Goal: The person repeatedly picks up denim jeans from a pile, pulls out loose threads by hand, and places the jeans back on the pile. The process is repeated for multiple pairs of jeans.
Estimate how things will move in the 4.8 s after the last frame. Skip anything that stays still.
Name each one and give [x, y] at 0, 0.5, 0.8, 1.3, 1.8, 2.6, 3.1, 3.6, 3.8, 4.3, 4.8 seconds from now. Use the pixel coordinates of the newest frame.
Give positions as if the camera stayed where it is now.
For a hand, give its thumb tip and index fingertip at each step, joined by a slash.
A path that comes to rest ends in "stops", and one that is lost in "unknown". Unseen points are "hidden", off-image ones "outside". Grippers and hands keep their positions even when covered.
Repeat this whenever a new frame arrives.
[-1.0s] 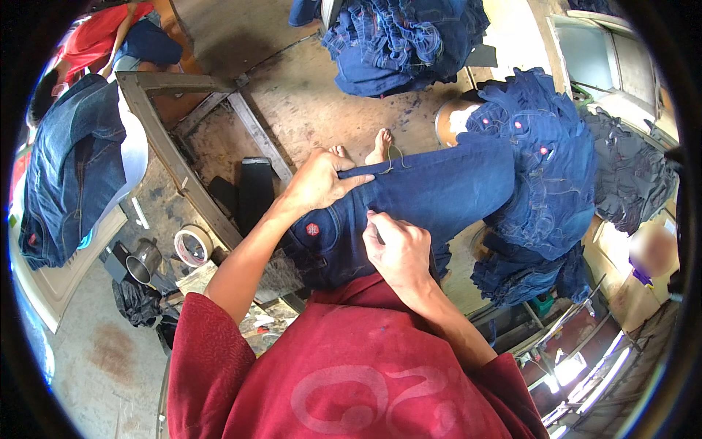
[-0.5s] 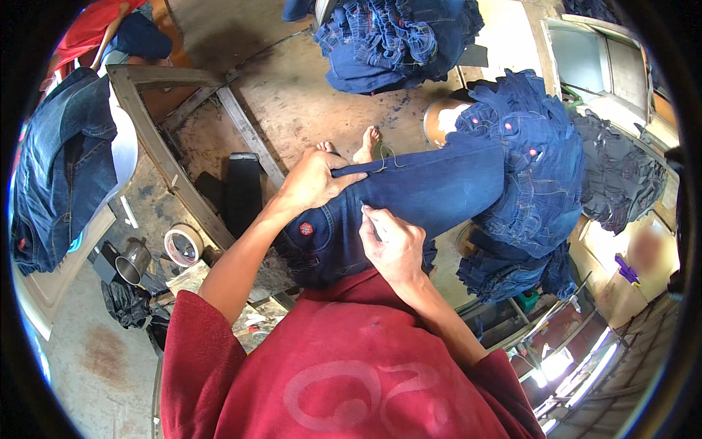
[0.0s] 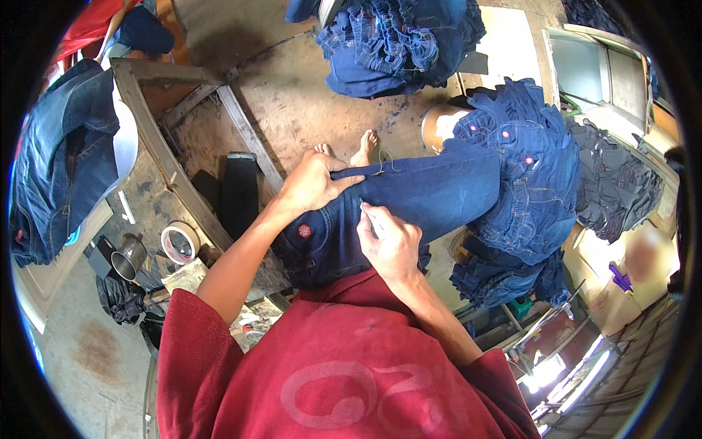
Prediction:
small metal blade tool: [370, 215] [369, 213] [374, 212] [374, 230] [371, 223] [372, 221] [375, 226] [374, 224] [371, 220] [379, 231] [437, 212]
left hand: [356, 180]/[353, 171] [356, 179]/[351, 172] [355, 179]/[350, 172] [357, 175]/[349, 168] [354, 174]/[345, 167] [352, 172]/[342, 168] [352, 172]/[344, 166] [353, 173]/[342, 171] [354, 172]/[343, 168] [354, 175]/[340, 167] [305, 258]/[275, 250]
right hand: [364, 215]/[366, 213] [366, 215]/[368, 212] [369, 214]/[371, 209] [371, 226]/[372, 219] [369, 225]/[371, 224] [370, 225]/[373, 223] [372, 224]/[374, 222] [373, 225]/[375, 221] [370, 223]/[371, 220] [378, 231]/[381, 224] [437, 216]/[438, 206]

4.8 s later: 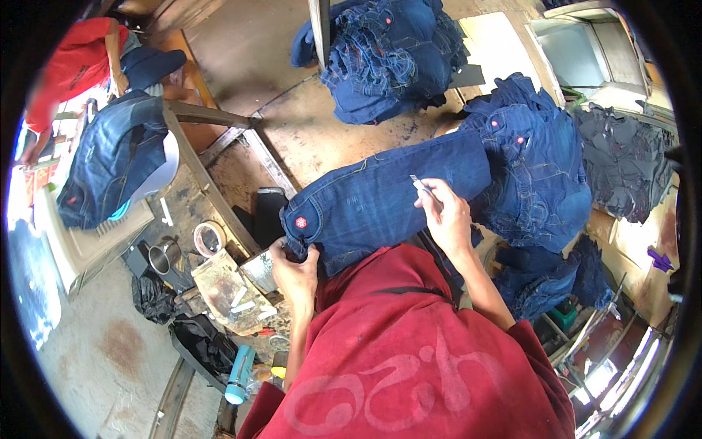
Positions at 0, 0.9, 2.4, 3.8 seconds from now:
small metal blade tool: [423, 189] [419, 207] [377, 263] [381, 246]
left hand: [315, 249]/[290, 244] [344, 248]/[348, 228] [350, 270]/[352, 240] [354, 264]/[352, 235]
right hand: [423, 193]/[423, 183] [398, 204]/[409, 209] [379, 264]/[391, 264] [382, 247]/[391, 248]

